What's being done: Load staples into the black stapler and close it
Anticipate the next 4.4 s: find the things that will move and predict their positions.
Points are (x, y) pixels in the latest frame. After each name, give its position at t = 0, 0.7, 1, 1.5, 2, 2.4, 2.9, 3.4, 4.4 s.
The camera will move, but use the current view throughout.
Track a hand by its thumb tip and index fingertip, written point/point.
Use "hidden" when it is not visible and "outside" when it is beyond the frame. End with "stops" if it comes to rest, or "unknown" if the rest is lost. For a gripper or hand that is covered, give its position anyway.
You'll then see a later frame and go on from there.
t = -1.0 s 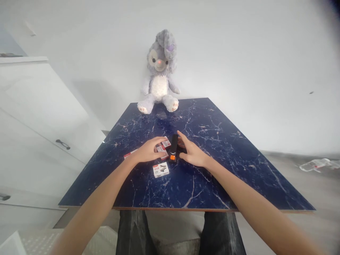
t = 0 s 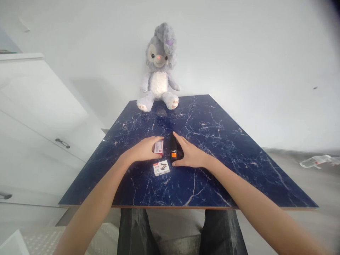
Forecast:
small red and white staple box: (159, 147) (166, 151) (166, 151) (166, 151) hidden hidden hidden hidden hidden
small red and white staple box: (131, 153) (131, 153) (138, 151) (149, 149) (166, 150) (166, 150) (167, 151) (167, 151) hidden
white staple box with stapler picture: (161, 168) (161, 168) (161, 168) (161, 168) (161, 168) (161, 168) (165, 171) (160, 141) (168, 146)
left hand: (162, 157)/(165, 139) (172, 163)/(170, 131) (151, 159)/(154, 137) (152, 158)/(157, 143) (171, 161)/(168, 148) (170, 163)/(172, 138) (159, 170)/(155, 163) (153, 147)/(154, 140) (163, 141)/(167, 133)

